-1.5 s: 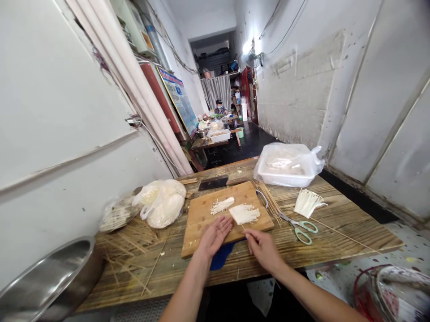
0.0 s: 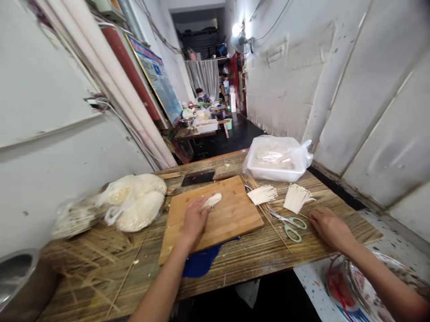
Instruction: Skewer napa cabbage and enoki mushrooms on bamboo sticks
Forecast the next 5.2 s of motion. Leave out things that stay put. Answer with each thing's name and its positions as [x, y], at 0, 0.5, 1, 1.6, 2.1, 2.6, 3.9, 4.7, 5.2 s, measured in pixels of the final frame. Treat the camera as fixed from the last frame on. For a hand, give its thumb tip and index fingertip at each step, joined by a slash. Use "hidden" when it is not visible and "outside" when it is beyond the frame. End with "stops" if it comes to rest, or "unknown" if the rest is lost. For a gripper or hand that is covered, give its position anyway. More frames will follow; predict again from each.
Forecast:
enoki mushroom skewer: [297, 198] [302, 194] [252, 204] [232, 223] [234, 225] [232, 228] [229, 234] [295, 202] [339, 181]
small loose bunch of enoki mushrooms: [212, 200] [212, 199] [209, 205] [212, 211] [213, 211] [214, 211] [221, 219] [210, 203] [213, 201]
left hand: [209, 206]/[210, 200] [217, 192]/[217, 194] [214, 193]/[216, 193] [215, 202]/[219, 200] [217, 203]/[220, 199] [217, 203]/[221, 199] [227, 208]/[230, 199] [199, 208]/[202, 205] [212, 206]/[212, 199]
right hand: [309, 217]/[313, 223] [317, 212]/[313, 209] [282, 208]/[273, 202] [264, 222]/[254, 217] [266, 223]/[255, 218] [267, 223]/[256, 219] [263, 224]/[254, 220] [324, 211]/[316, 205] [363, 200]/[358, 194]

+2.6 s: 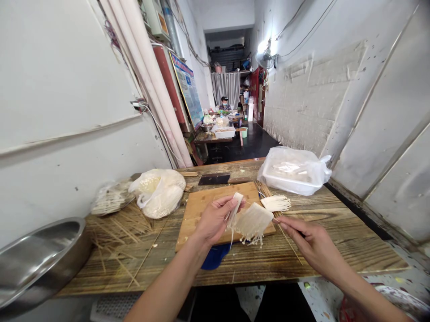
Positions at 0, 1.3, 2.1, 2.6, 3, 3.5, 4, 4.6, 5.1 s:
enoki mushroom skewer: [276, 204] [276, 204] [276, 204] [276, 204] [276, 204] [276, 204] [277, 200] [257, 199] [253, 204]
enoki mushroom skewer: [254, 222] [255, 221] [313, 210] [360, 199] [315, 208] [306, 213] stops
small loose bunch of enoki mushrooms: [235, 207] [241, 215] [228, 202] [228, 202] [229, 201] [230, 204] [225, 208] [229, 207] [222, 213]
left hand: [240, 200]/[242, 198] [249, 205]/[250, 199] [218, 205]/[220, 203] [227, 206]/[227, 200] [227, 205]/[230, 197] [232, 207]/[233, 203] [229, 199]/[228, 199] [232, 199]/[232, 199] [221, 196]/[226, 198]
right hand: [283, 226]/[273, 221] [281, 224]/[271, 221] [342, 224]/[333, 219] [387, 222]/[382, 216] [326, 227]/[324, 222] [287, 221]/[288, 221] [283, 217]/[282, 222] [285, 213]/[279, 214] [278, 221]/[272, 220]

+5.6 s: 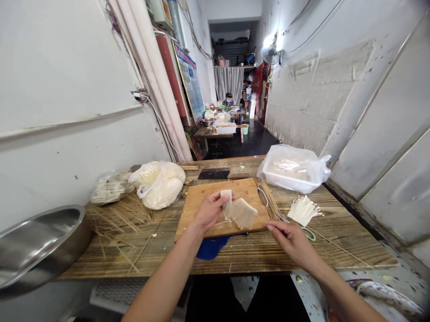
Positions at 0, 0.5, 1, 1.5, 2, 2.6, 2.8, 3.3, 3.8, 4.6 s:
enoki mushroom skewer: [243, 213] [247, 215] [246, 219] [247, 222] [250, 225] [252, 219] stops
small loose bunch of enoki mushrooms: [227, 202] [229, 205] [228, 207] [230, 208] [235, 210] [240, 203] stops
left hand: [231, 195]/[232, 193] [234, 197]/[236, 198] [233, 198]/[236, 200] [235, 202]/[238, 203] [241, 207]/[243, 208] [244, 203]/[246, 199] [242, 202]/[243, 200] [242, 203]/[245, 202] [242, 203]/[245, 204] [242, 200]/[242, 206]
right hand: [269, 226]/[261, 226] [273, 228]/[265, 227] [275, 229]/[266, 229] [277, 230]/[266, 224] [283, 232]/[270, 226] [284, 228]/[272, 223] [284, 227]/[273, 223] [283, 229]/[272, 223] [273, 224]/[267, 211] [243, 201]/[245, 205]

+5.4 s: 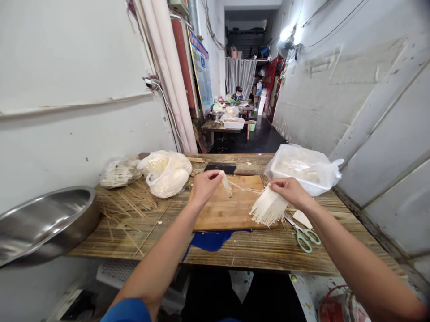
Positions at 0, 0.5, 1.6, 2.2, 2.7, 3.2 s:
enoki mushroom skewer: [269, 206] [287, 183] [244, 202] [246, 209] [305, 196] [316, 211]
left hand: [223, 174]/[224, 173] [222, 193]/[223, 195] [241, 192]/[240, 189] [242, 199]/[242, 198] [243, 202]/[241, 197] [243, 222]/[242, 217]
right hand: [270, 186]/[267, 190] [295, 170]/[292, 172] [260, 205]/[256, 194] [263, 206]/[261, 214] [333, 204]/[325, 209] [334, 232]/[328, 234]

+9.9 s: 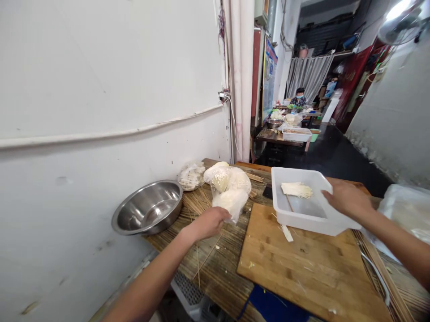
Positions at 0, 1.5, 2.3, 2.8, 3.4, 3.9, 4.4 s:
left hand: [221, 222]/[232, 222] [244, 196]/[231, 192] [244, 201]/[235, 198] [241, 195]/[231, 198] [234, 180]/[234, 175] [236, 179]/[234, 177] [229, 185]/[229, 184]
right hand: [321, 191]/[322, 188] [246, 207]/[245, 204] [252, 207]/[250, 206] [252, 206]/[249, 206] [244, 206]/[240, 206] [254, 206]/[252, 210] [256, 212]/[253, 216]

